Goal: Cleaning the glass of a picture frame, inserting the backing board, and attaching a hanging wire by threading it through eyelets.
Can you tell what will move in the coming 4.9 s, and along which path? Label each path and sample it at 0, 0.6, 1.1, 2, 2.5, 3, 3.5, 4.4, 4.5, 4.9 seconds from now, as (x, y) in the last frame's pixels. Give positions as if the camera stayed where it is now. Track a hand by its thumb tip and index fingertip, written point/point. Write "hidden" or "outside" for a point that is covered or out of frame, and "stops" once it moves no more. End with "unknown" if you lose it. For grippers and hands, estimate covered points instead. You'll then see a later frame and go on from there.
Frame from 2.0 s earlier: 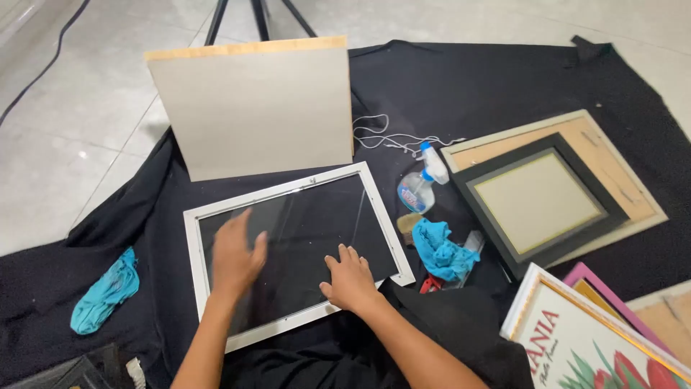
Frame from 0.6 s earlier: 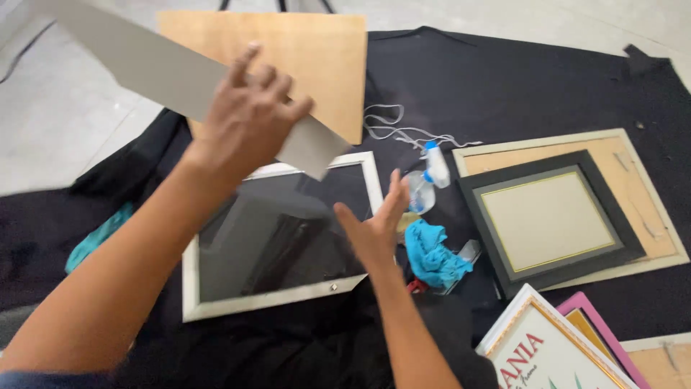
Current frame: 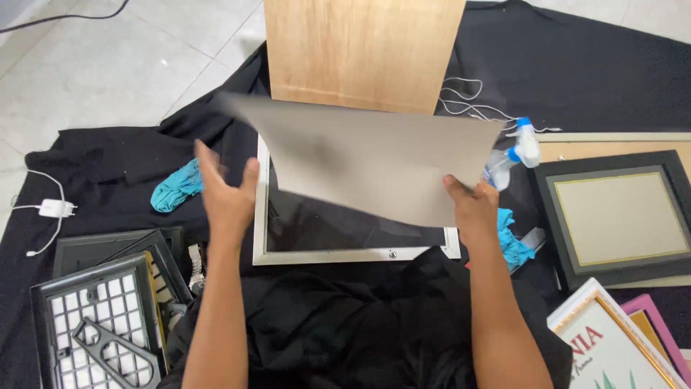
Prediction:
grey cardboard sheet: (362, 157) (352, 194) (350, 192) (349, 194) (349, 193) (352, 187) (352, 187) (352, 187) hidden hidden
plywood backing board: (362, 45) (362, 45) (362, 45) (362, 45) (362, 45) (362, 45) (365, 37) (361, 182) (357, 185) (348, 194)
left hand: (257, 162)/(197, 143) (273, 194)/(263, 186) (269, 194)/(265, 189) (266, 203)/(251, 199) (265, 203)/(250, 198) (316, 183)/(306, 173) (313, 177)/(300, 164) (268, 183)/(265, 181) (268, 189)/(265, 190) (265, 199)/(258, 193)
right hand: (440, 173)/(448, 169) (439, 203)/(447, 189) (433, 210)/(439, 207) (431, 218)/(453, 205) (428, 215)/(456, 199) (417, 101)/(432, 101) (459, 56)/(454, 75) (453, 192)/(457, 188) (444, 193)/(449, 187) (436, 206)/(447, 192)

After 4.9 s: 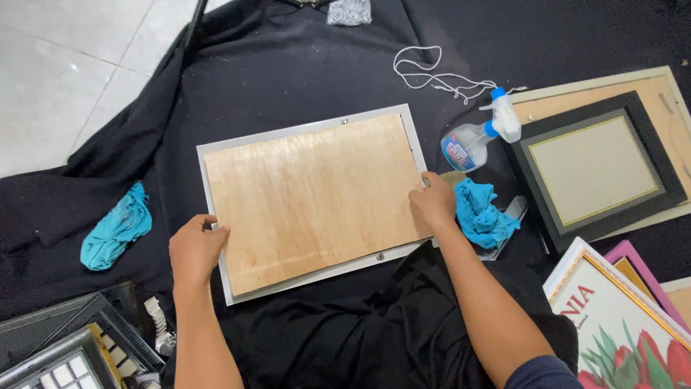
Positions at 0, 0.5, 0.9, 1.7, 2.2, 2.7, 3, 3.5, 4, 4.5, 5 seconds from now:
plywood backing board: (317, 202) (320, 203) (322, 205) (322, 204) (320, 204) (319, 202) (319, 203) (319, 200) (318, 201) (302, 202) (300, 209)
left hand: (223, 230)/(214, 223) (226, 225)/(217, 221) (230, 227)/(218, 215) (223, 239)/(208, 234) (225, 249)/(209, 241) (232, 252)/(205, 237) (238, 250)/(205, 236) (231, 249)/(205, 235) (237, 240)/(203, 234) (223, 234)/(182, 239) (225, 245)/(180, 243)
right hand: (414, 196)/(422, 177) (412, 193)/(417, 182) (415, 198)/(413, 189) (410, 207)/(429, 193) (415, 206)/(423, 202) (403, 210)/(430, 189) (413, 207)/(433, 182) (407, 206)/(428, 179) (395, 205)/(415, 175) (400, 202)/(415, 178) (397, 213)/(415, 183)

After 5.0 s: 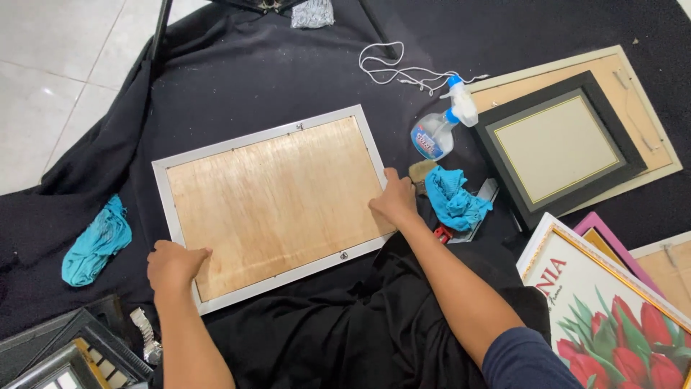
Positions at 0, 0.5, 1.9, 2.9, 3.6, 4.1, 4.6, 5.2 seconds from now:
left hand: (207, 248)/(162, 251) (303, 247)/(282, 207) (282, 241)/(266, 204) (195, 278)/(192, 275) (196, 280)/(191, 268) (204, 271)/(199, 265) (226, 215)/(203, 202) (244, 206)/(222, 195)
right hand: (373, 203)/(389, 173) (382, 145)/(395, 129) (300, 151)/(291, 141) (342, 261)/(342, 228) (341, 271)/(328, 244) (338, 274)/(331, 243) (369, 130)/(376, 114) (376, 93)/(373, 70)

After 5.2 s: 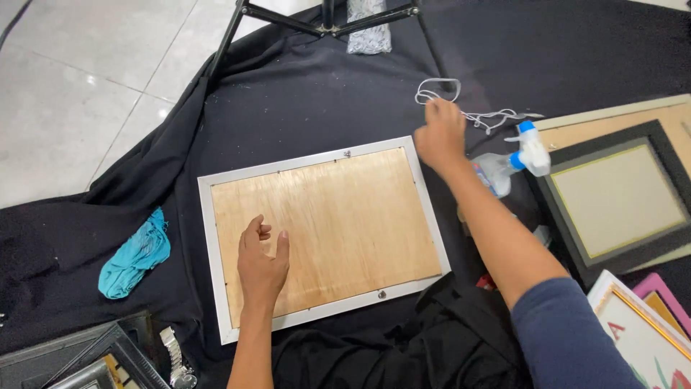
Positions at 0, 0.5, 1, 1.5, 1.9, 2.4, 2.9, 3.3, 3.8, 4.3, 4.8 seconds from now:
white hanging string: (459, 109) (398, 273) (361, 233) (413, 240) (470, 249) (429, 221) (467, 250) (470, 250) (426, 290) (455, 249) (476, 295)
left hand: (285, 236)/(263, 220) (283, 245)/(295, 242) (235, 252)/(238, 266) (222, 236)/(224, 221) (395, 273)/(402, 280) (313, 241)/(316, 244) (366, 261)/(370, 272) (376, 262)/(371, 271) (374, 290)/(370, 282) (384, 305)/(378, 297) (386, 306)/(384, 296)
right hand: (428, 127)/(427, 104) (362, 326)/(351, 328) (460, 218)/(457, 202) (561, 210)/(551, 195) (372, 297)/(378, 255) (478, 221)/(493, 191) (385, 258)/(378, 262) (397, 257)/(390, 222) (434, 251)/(436, 254) (402, 272)/(402, 273) (610, 210)/(586, 210)

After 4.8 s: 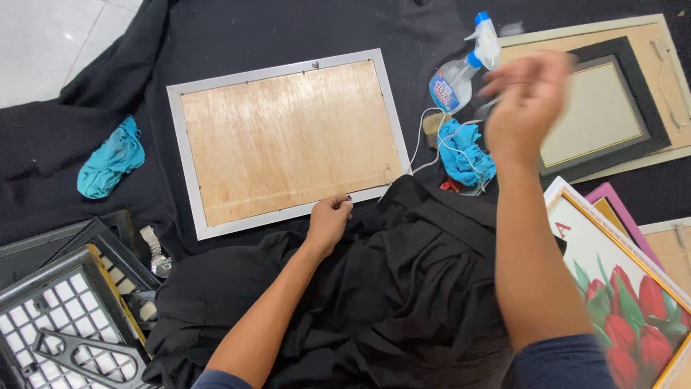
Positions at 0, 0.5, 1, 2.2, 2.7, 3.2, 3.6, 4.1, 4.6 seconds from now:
white hanging string: (419, 164) (408, 190) (423, 171) (412, 167) (413, 167) (415, 160) (377, 186) (424, 150) (414, 143)
left hand: (348, 201)/(349, 198) (351, 203)/(349, 199) (351, 203)/(346, 197) (350, 200)/(342, 201) (345, 204)/(343, 204) (339, 191)/(330, 199) (225, 150)/(233, 147) (320, 150)/(320, 153) (362, 180)/(363, 173)
right hand: (530, 56)/(514, 66) (395, 163)/(395, 171) (519, 84)/(517, 82) (358, 183)/(357, 184) (354, 184)/(353, 183) (359, 190)/(357, 187) (389, 168)/(389, 173) (331, 181)/(331, 181) (346, 143)/(345, 152)

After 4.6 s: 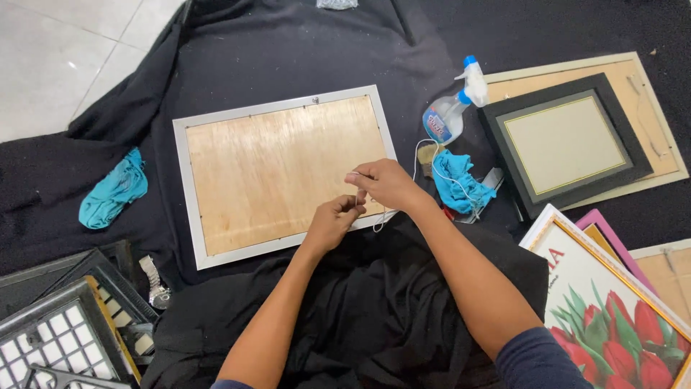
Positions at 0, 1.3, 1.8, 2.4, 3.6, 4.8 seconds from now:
white hanging string: (413, 175) (377, 164) (369, 180) (363, 187) (340, 180) (342, 183)
left hand: (364, 210)/(365, 203) (353, 209)/(354, 216) (352, 216)/(350, 233) (346, 223)/(347, 226) (342, 219)/(343, 216) (334, 207)/(338, 212)
right hand: (349, 176)/(347, 184) (395, 207)/(397, 208) (369, 142)/(414, 72) (388, 181)/(397, 194) (347, 210)/(346, 211) (355, 201)/(351, 200)

